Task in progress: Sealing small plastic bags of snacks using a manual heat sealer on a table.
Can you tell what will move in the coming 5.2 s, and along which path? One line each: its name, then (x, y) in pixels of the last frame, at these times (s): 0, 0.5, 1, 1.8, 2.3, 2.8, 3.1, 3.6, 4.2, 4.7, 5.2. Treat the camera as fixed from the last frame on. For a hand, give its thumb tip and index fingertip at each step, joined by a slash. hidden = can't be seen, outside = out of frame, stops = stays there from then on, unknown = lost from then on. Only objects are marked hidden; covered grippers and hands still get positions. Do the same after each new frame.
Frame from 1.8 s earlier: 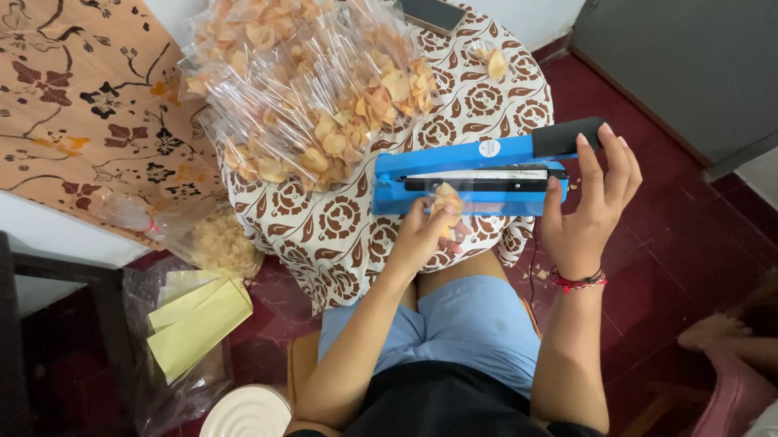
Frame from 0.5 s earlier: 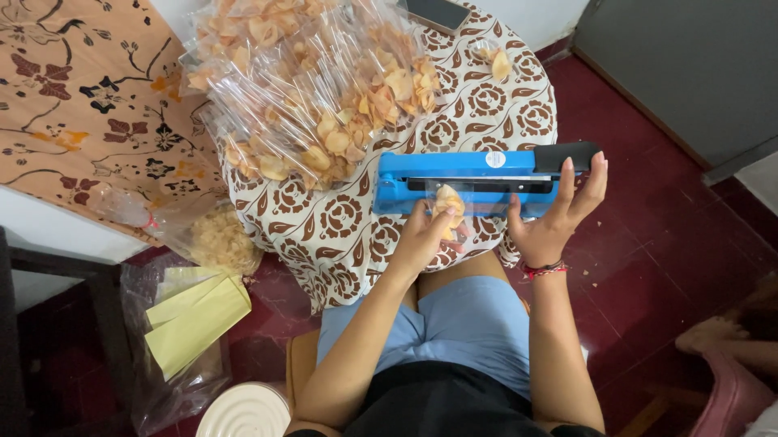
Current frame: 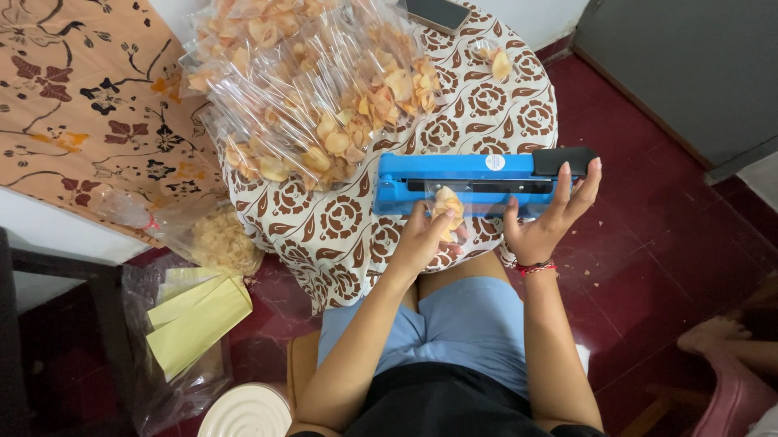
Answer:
small clear bag of chips: (449, 210) (448, 209) (447, 209) (447, 210) (448, 211) (448, 211) (448, 211) (447, 211) (447, 210) (448, 211) (460, 224)
left hand: (454, 210)/(446, 207) (453, 211)/(445, 208) (453, 211)/(444, 210) (452, 209)/(444, 209) (451, 210)/(443, 211) (452, 210)/(443, 211) (451, 211)/(443, 211) (452, 211)/(443, 211) (452, 211)/(445, 210) (452, 210)/(448, 209) (464, 233)/(461, 229)
right hand: (512, 188)/(569, 159) (519, 191)/(567, 164) (523, 192)/(564, 163) (525, 193)/(564, 164) (527, 192)/(564, 165) (528, 191)/(563, 165) (528, 190)/(565, 164) (530, 190)/(564, 165) (536, 187)/(569, 158) (528, 183)/(569, 148) (535, 193)/(566, 157)

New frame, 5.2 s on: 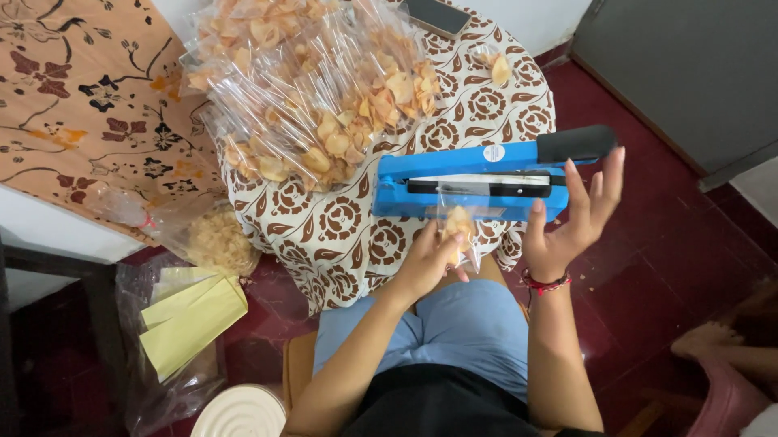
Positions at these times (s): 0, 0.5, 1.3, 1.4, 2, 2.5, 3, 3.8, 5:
small clear bag of chips: (459, 226) (469, 253) (468, 253) (466, 250) (460, 246) (458, 242) (456, 240) (618, 208) (515, 107)
left hand: (464, 235)/(461, 231) (472, 278)/(463, 254) (466, 279)/(463, 253) (465, 276)/(461, 251) (462, 268)/(456, 244) (460, 267)/(456, 243) (462, 263)/(455, 239) (396, 226)/(396, 205) (420, 50)/(412, 59)
right hand: (535, 196)/(567, 160) (476, 224)/(477, 222) (485, 225)/(476, 221) (485, 231)/(484, 234) (489, 230)/(489, 229) (497, 228)/(491, 212) (468, 256)/(468, 241) (629, 220)/(625, 207) (546, 109)/(547, 96)

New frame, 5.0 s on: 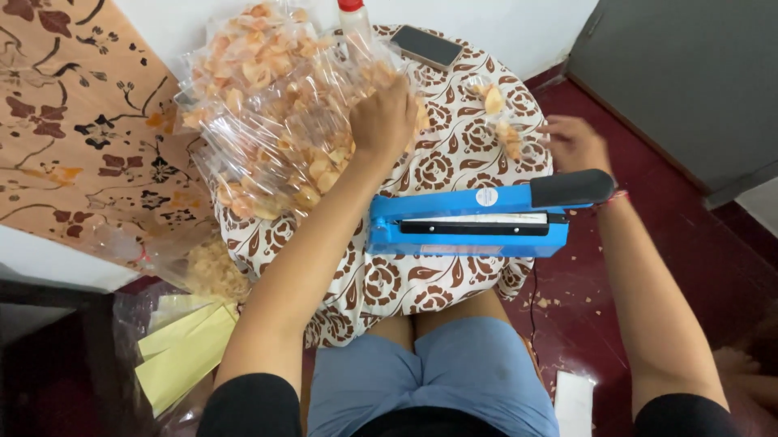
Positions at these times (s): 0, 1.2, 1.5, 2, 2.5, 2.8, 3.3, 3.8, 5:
small clear bag of chips: (416, 112) (445, 293) (443, 308) (463, 315) (443, 287) (442, 290) (447, 284) (451, 271) (468, 311)
left hand: (410, 90)/(403, 99) (417, 248)/(423, 246) (414, 261)/(423, 256) (415, 282)/(439, 279) (432, 278)/(424, 254) (429, 276)/(440, 279) (441, 277)/(444, 294) (440, 255)/(455, 273) (466, 292)/(465, 292)
right hand: (541, 143)/(541, 131) (475, 255)/(469, 249) (470, 262)/(466, 249) (484, 257)/(471, 252) (466, 264)/(465, 244) (458, 267)/(462, 236) (463, 264)/(468, 234) (541, 244)/(535, 234) (482, 290)/(476, 285)

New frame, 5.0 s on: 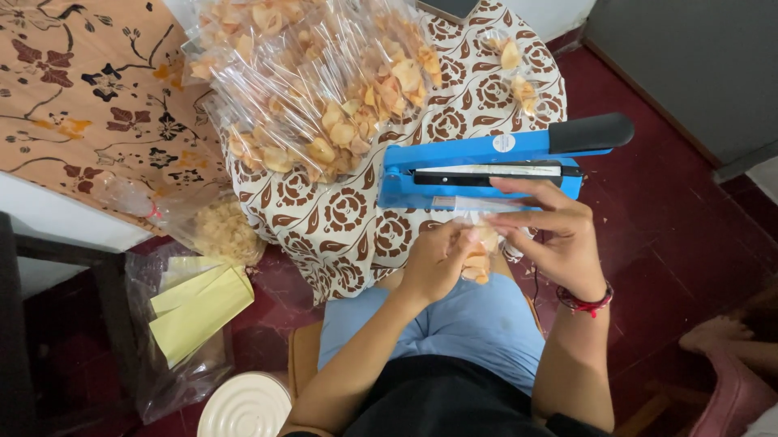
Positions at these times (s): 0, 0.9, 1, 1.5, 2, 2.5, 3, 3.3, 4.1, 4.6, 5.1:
small clear bag of chips: (478, 249) (477, 247) (476, 247) (468, 241) (468, 245) (465, 239) (462, 238) (460, 239) (470, 235) (462, 223) (462, 210)
left hand: (476, 232)/(474, 237) (471, 232)/(473, 244) (470, 233)/(470, 247) (474, 212)/(471, 207) (472, 215)/(469, 206) (472, 216)/(469, 206) (456, 203)/(459, 200) (450, 200)/(454, 198) (457, 219)/(457, 253) (456, 204)/(460, 231) (451, 184)/(448, 227)
right hand: (493, 225)/(488, 219) (488, 213)/(482, 207) (487, 212)/(484, 208) (480, 213)/(477, 211) (477, 218)/(476, 211) (477, 220)/(475, 212) (483, 216)/(486, 211) (485, 213)/(487, 207) (490, 202)/(492, 192) (504, 187)/(506, 188) (578, 163)/(574, 156)

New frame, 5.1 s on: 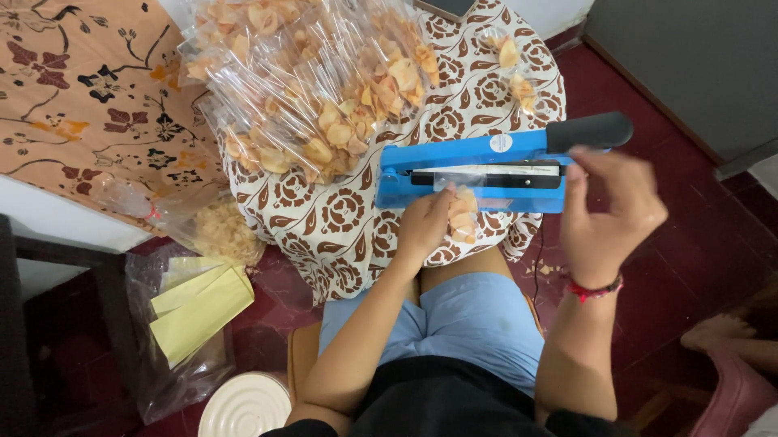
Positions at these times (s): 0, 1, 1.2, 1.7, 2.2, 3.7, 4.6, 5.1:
left hand: (449, 183)/(446, 226) (448, 186)/(458, 208) (448, 184)/(459, 204) (449, 186)/(459, 205) (448, 186)/(457, 209) stops
right hand: (576, 162)/(572, 155) (617, 138)/(581, 128) (612, 140)/(582, 132) (612, 145)/(573, 143) (612, 143)/(572, 143) (600, 154)/(603, 143) (602, 154)/(600, 138) (609, 147)/(570, 149)

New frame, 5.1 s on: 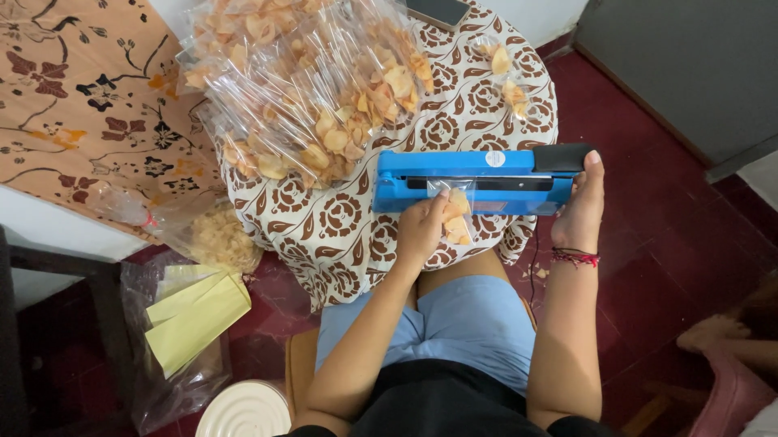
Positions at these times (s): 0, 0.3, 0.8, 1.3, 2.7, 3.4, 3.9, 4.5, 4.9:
small clear bag of chips: (455, 214) (457, 214) (459, 216) (468, 236) (463, 209) stops
left hand: (445, 194)/(452, 216) (445, 194)/(453, 218) (448, 197)/(444, 233) (459, 224)/(455, 253) (464, 209)/(468, 211) (465, 212)/(453, 208) (467, 215)/(456, 212) stops
right hand: (599, 149)/(562, 152) (604, 137)/(591, 130) (614, 154)/(614, 127) (470, 243)/(496, 183) (588, 168)/(587, 176) (616, 136)/(597, 125) (606, 159)/(581, 155) (605, 154)/(566, 146) (603, 155)/(575, 147)

